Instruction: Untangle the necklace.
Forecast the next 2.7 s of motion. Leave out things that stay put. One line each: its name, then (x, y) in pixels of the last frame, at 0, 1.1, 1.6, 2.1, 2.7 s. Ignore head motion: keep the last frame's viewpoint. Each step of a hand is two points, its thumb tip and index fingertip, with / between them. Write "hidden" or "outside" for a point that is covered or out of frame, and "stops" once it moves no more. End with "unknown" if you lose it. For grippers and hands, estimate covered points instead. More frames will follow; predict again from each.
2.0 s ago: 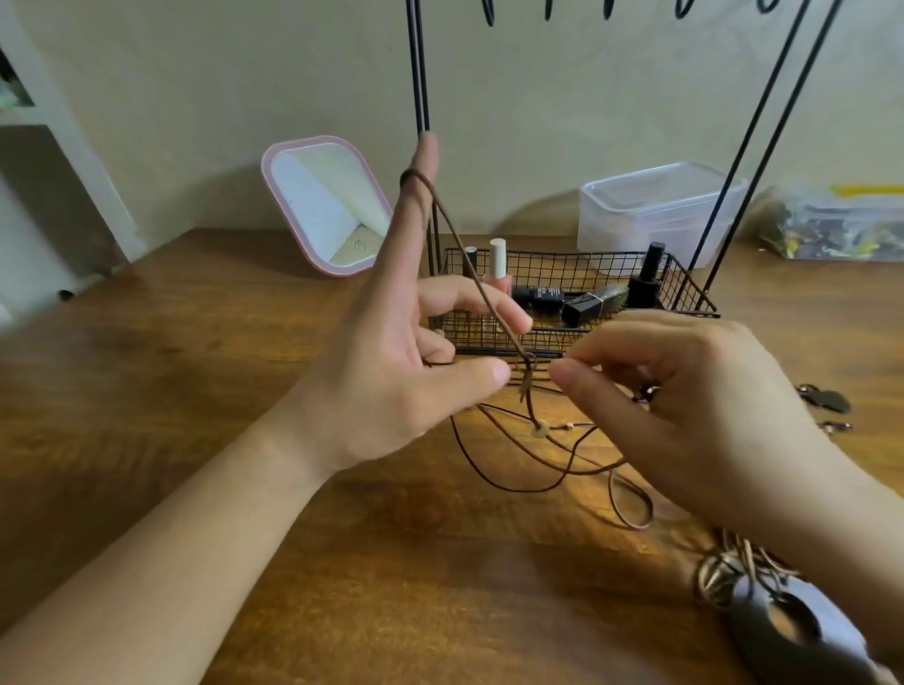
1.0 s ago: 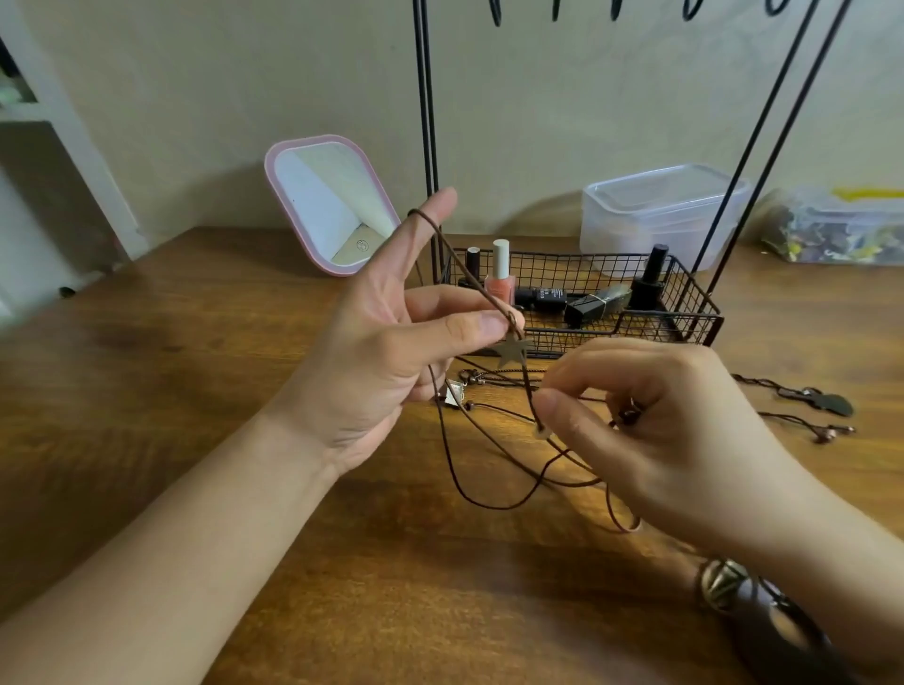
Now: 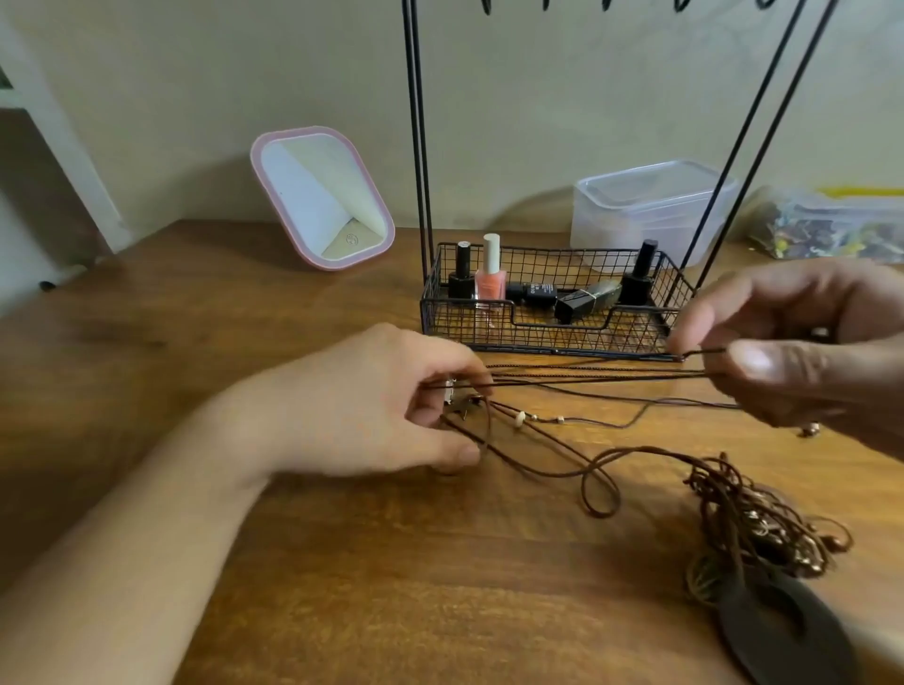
black cord necklace with silver flower pendant: (593, 373) (615, 467) (626, 364) (657, 452) (641, 489)
brown cord necklace with leaf pendant, star and beads: (551, 452) hidden (457, 609) stops
right hand: (764, 389)/(673, 362) (794, 482)/(668, 418) (807, 321)/(791, 320) (826, 451)/(828, 450) (807, 547)/(756, 503)

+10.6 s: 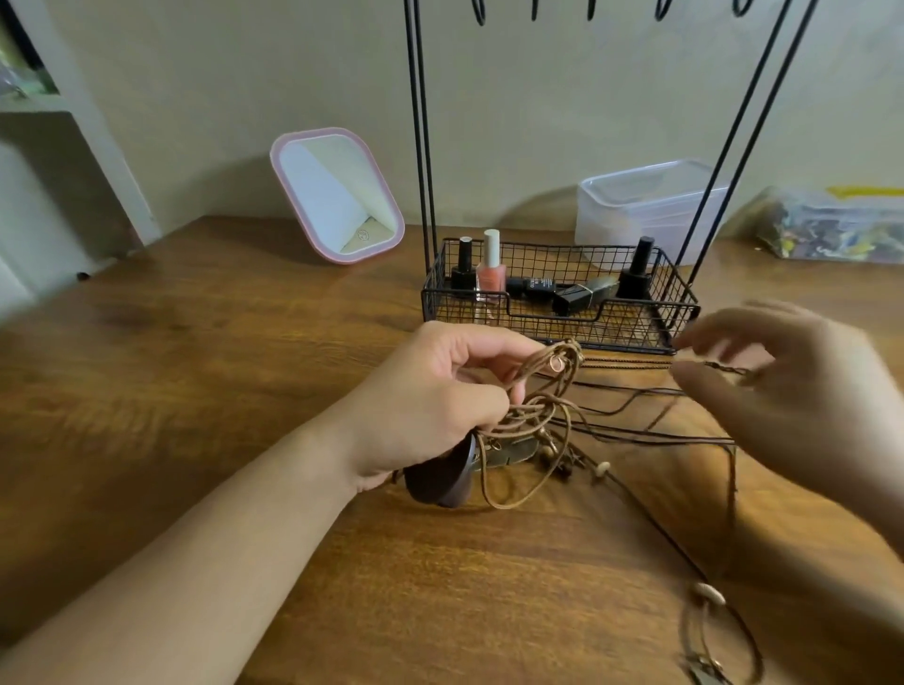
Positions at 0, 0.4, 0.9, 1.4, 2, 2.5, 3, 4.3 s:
brown cord necklace with leaf pendant, star and beads: hidden (575, 465) (624, 486) (626, 493) (633, 495) (634, 495) (621, 481) (654, 502)
tan cord necklace with large dark ring pendant: hidden (474, 444) (515, 456) (545, 448) (550, 471) (564, 456) (533, 426) (556, 458)

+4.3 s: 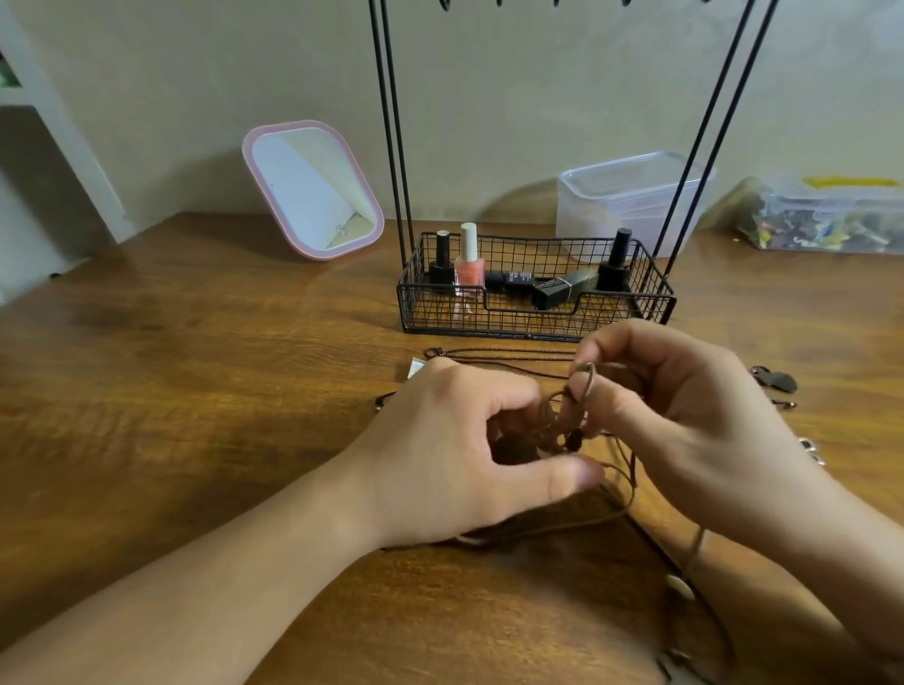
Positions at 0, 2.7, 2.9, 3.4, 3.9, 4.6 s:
brown cord necklace with leaf pendant, star and beads: (621, 494) hidden (467, 437) (608, 474) (626, 480) (628, 512)
tan cord necklace with large dark ring pendant: (530, 452) (317, 464) (317, 464) (360, 510) (409, 470) (447, 462)

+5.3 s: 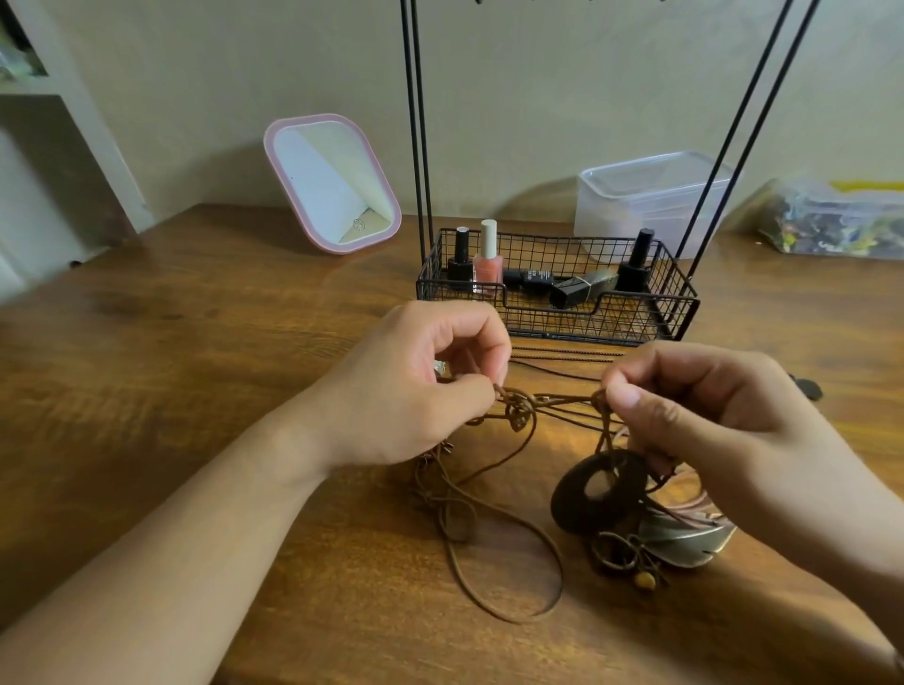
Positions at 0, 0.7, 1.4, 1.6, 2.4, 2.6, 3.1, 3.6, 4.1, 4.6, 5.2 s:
brown cord necklace with leaf pendant, star and beads: (664, 530) (646, 524) (638, 547) (629, 525) (627, 513) (684, 527) (654, 529) (638, 390) (489, 459) (640, 244) (565, 443)
tan cord necklace with large dark ring pendant: (565, 466) (511, 429) (486, 475) (496, 482) (484, 443) (362, 382) (404, 474) stops
left hand: (489, 385)/(502, 389) (504, 339)/(488, 381) (539, 374)/(525, 411) (557, 378)/(539, 414) (490, 315)/(484, 360) (360, 270)/(349, 315) (578, 426)/(537, 438) (243, 150)/(270, 177) (449, 158)/(474, 191) outside (254, 302)/(249, 353)
right hand: (620, 392)/(592, 415) (597, 430)/(600, 433) (557, 509)/(543, 449) (554, 539)/(523, 427) (536, 539)/(515, 427) (586, 424)/(553, 357) (553, 444)/(580, 411) (769, 462)/(678, 417) (641, 407)/(604, 386) (673, 349)/(665, 377) (842, 465)/(840, 484)

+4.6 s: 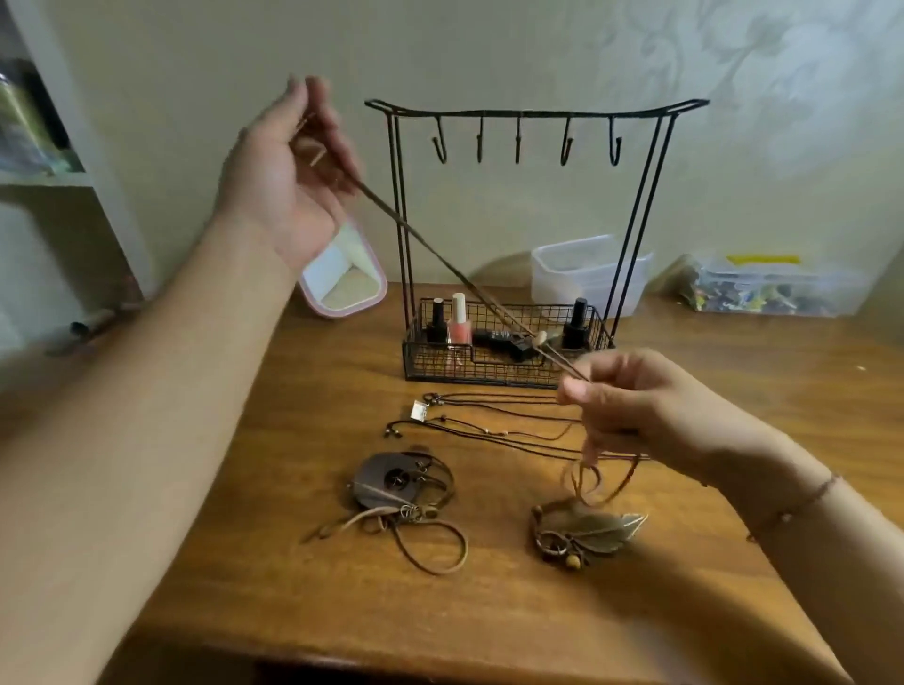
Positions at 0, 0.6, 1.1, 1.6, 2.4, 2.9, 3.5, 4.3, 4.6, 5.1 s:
brown cord necklace with leaf pendant, star and beads: (525, 339) (505, 458) (502, 474) stops
tan cord necklace with large dark ring pendant: (395, 494) (395, 494) (395, 494) (413, 506) (512, 452) (649, 413) (636, 457) (609, 474) (622, 453) (560, 475)
left hand: (310, 84)/(334, 91) (274, 364)/(269, 405) (264, 395)/(236, 414) (406, 540)/(420, 510) (407, 349)/(415, 363) (366, 411)/(372, 419) (274, 378)/(284, 374) (364, 513)/(401, 433) (573, 442)/(573, 448) (514, 387)/(541, 403)
right hand: (564, 393)/(568, 412) (705, 472)/(713, 488) (713, 488)/(740, 504) (672, 468)/(682, 465) (500, 405)/(508, 435) (674, 339)/(655, 365) (639, 425)/(642, 452) (609, 414)/(604, 435) (624, 389)/(611, 410) (548, 461)/(547, 465)

